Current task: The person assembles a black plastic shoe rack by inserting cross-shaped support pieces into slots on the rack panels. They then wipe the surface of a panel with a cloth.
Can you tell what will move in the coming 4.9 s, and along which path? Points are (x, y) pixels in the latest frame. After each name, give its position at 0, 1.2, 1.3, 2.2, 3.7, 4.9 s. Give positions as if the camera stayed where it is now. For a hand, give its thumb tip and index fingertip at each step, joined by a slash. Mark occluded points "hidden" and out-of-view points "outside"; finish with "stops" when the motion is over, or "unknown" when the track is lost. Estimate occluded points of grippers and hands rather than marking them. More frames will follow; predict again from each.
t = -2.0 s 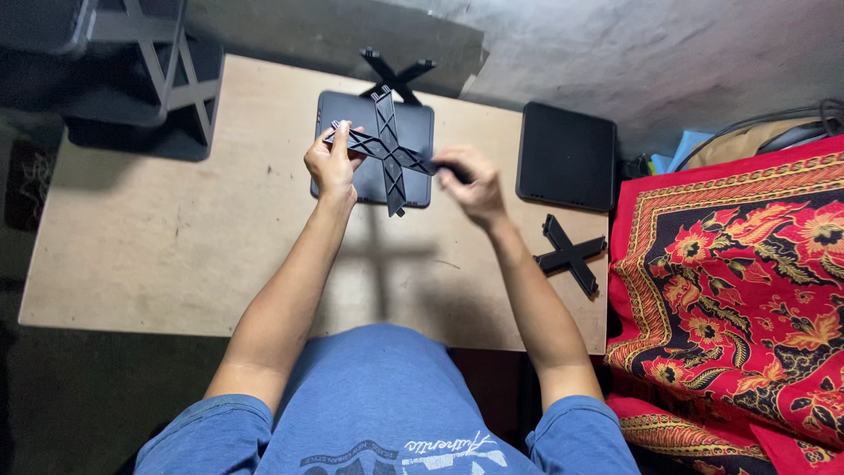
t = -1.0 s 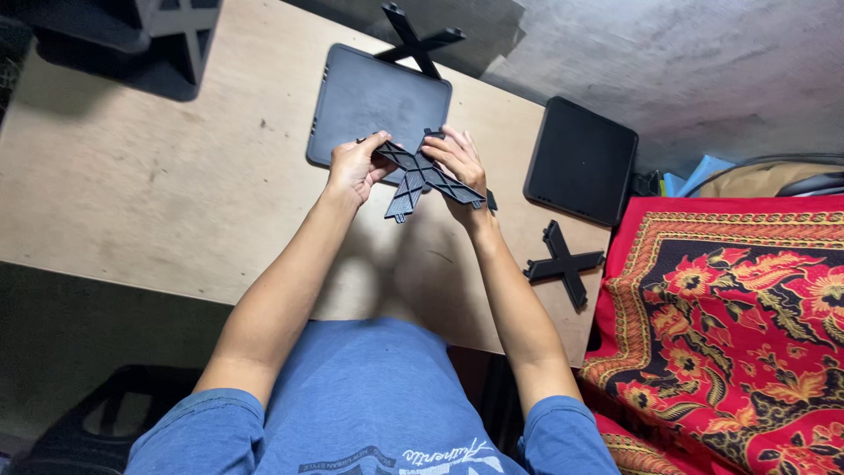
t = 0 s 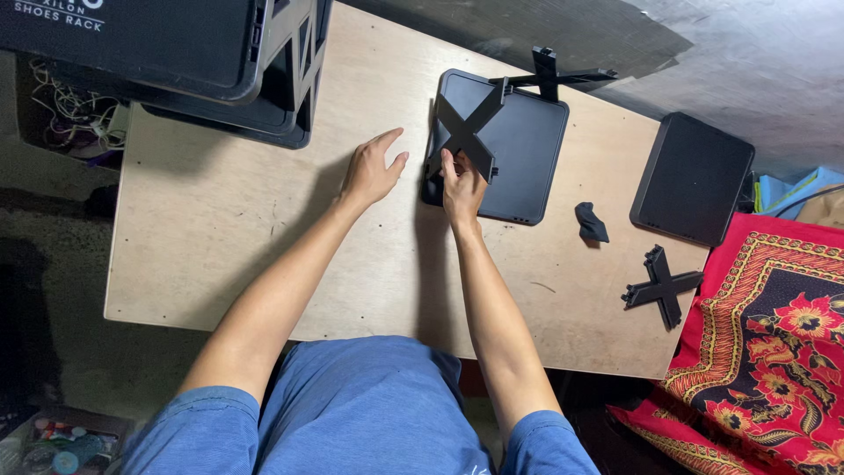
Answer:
black plastic cross-shaped support: (464, 132) (454, 126) (452, 129) (476, 184) stops
black plastic cross-shaped support: (663, 286) (663, 286) (663, 286) (663, 286) (655, 262) (559, 212)
small dark cloth: (591, 223) (591, 223) (591, 223) (591, 223) (591, 223) (658, 254)
left hand: (404, 154)/(399, 129) (420, 126)/(448, 107) (417, 128)/(447, 108) (472, 262)/(473, 224) (671, 302)/(665, 272) (534, 245)/(536, 230)
right hand: (444, 150)/(447, 154) (434, 155)/(439, 152) (432, 155)/(440, 149) (519, 264)/(533, 251) (663, 288)/(698, 268) (657, 256)/(668, 242)

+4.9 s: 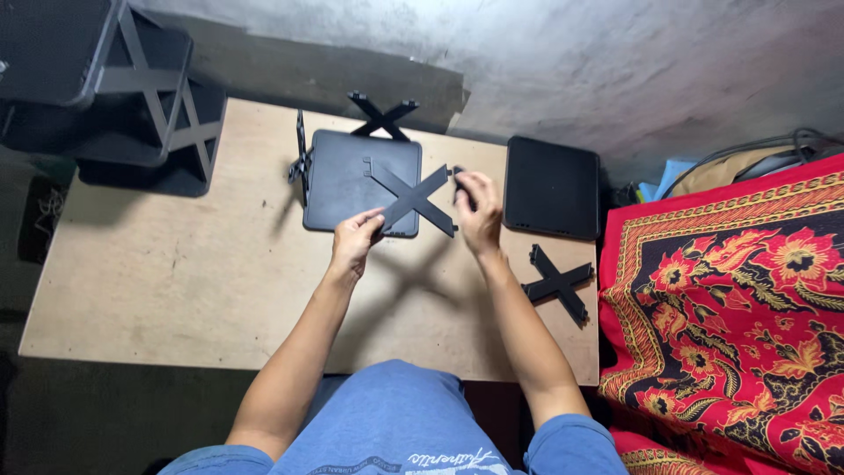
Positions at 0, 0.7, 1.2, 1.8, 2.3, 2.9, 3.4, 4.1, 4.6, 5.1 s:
black plastic cross-shaped support: (413, 199) (427, 194) (421, 189) (424, 186) stops
small dark cloth: (463, 193) (477, 156) (403, 189) (439, 160) (452, 168) (406, 180) (474, 155) (432, 176) (446, 160) (454, 159)
left hand: (381, 217)/(386, 209) (389, 211)/(395, 203) (387, 206)/(393, 198) (387, 204)/(392, 195) stops
right hand: (463, 194)/(462, 180) (480, 164)/(479, 152) (413, 206)/(408, 195) (448, 178)/(443, 163) (458, 178)/(456, 168) (413, 199)/(411, 183) (476, 161)/(476, 152) (439, 183)/(438, 173) (451, 169)/(450, 156) (458, 167)/(458, 159)

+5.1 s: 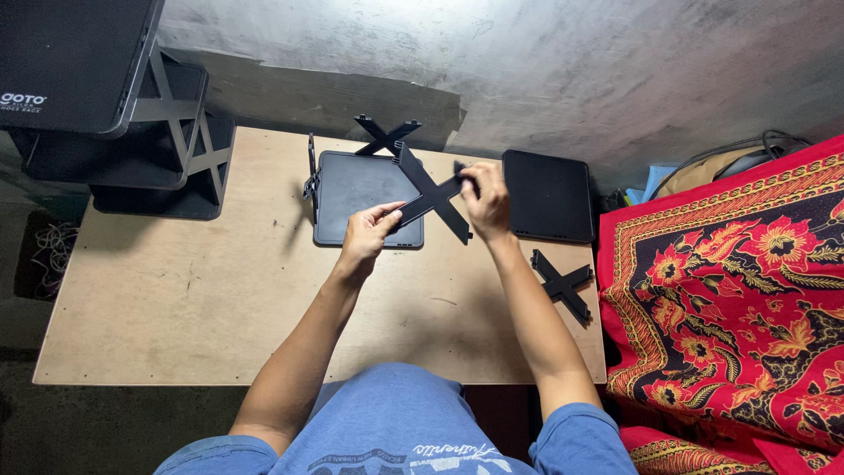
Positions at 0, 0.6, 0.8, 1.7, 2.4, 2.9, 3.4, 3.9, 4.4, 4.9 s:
small dark cloth: (462, 173) (408, 198) (427, 194) (409, 197) (430, 183) (469, 167) (410, 193) (475, 168) (408, 200) (479, 158)
right hand: (466, 180)/(466, 172) (416, 211)/(415, 201) (434, 202)/(434, 191) (419, 206)/(417, 198) (437, 194)/(434, 185) (474, 175)/(473, 167) (421, 211)/(413, 200) (478, 170)/(475, 165) (419, 212)/(415, 206) (484, 169)/(481, 158)

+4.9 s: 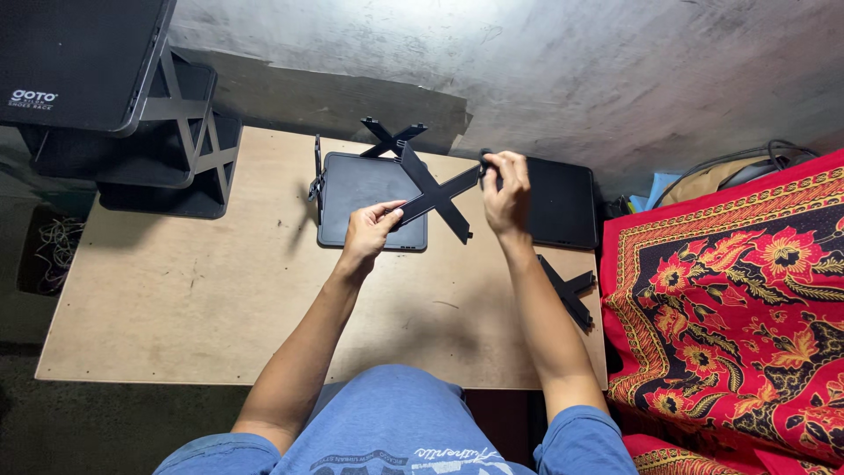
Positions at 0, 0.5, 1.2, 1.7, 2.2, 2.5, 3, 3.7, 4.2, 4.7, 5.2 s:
small dark cloth: (485, 160) (442, 184) (416, 198) (485, 164) (428, 196) (481, 172) (413, 204) (467, 169) (474, 175) (431, 187) (471, 175)
right hand: (491, 171)/(488, 159) (449, 197)/(445, 188) (423, 212)/(419, 204) (491, 171)/(487, 161) (435, 211)/(428, 198) (487, 179)/(481, 167) (426, 216)/(418, 206) (473, 187)/(467, 171) (480, 185)/(475, 177) (441, 206)/(434, 191) (478, 186)/(474, 176)

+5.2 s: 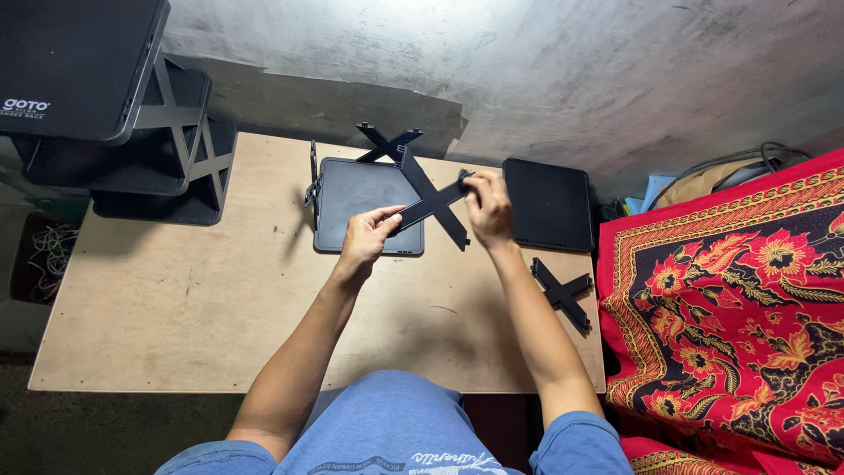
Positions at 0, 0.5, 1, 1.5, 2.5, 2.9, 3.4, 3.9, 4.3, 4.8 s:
black plastic cross-shaped support: (434, 202) (433, 201) (434, 203) (430, 205) (438, 181) (442, 185) (441, 193) stops
small dark cloth: (466, 178) (419, 196) (476, 175) (453, 199) (469, 192) (414, 203) (497, 157) (421, 198) (485, 164) (413, 206)
left hand: (400, 216)/(406, 207) (401, 216)/(407, 209) (401, 217)/(406, 210) (391, 191)/(398, 187) (401, 208)/(408, 199) (403, 213)/(412, 201) stops
right hand: (473, 189)/(469, 180) (430, 214)/(424, 201) (483, 186)/(482, 178) (459, 203)/(452, 192) (470, 194)/(470, 184) (427, 215)/(419, 203) (500, 166)/(498, 151) (434, 215)/(418, 202) (493, 173)/(487, 156) (427, 220)/(419, 211)

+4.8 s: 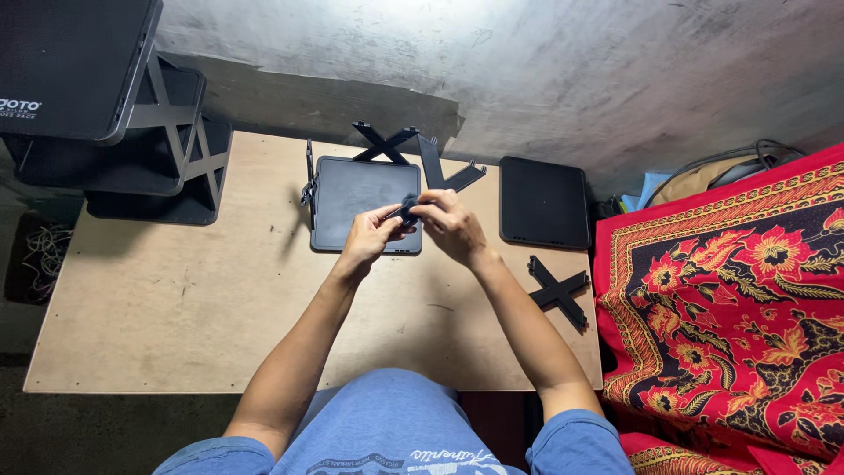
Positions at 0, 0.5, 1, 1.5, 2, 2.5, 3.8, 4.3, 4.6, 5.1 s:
small dark cloth: (410, 206) (488, 157) (415, 199) (484, 156) (423, 192) (489, 157) (409, 198) (475, 166) (479, 156) (422, 195)
right hand: (424, 220)/(415, 211) (493, 165)/(490, 154) (426, 214)/(416, 201) (487, 169)/(486, 152) (434, 204)/(429, 196) (493, 166)/(492, 152) (418, 208)/(415, 197) (478, 175)/(478, 165) (481, 166)/(481, 153) (429, 206)/(426, 197)

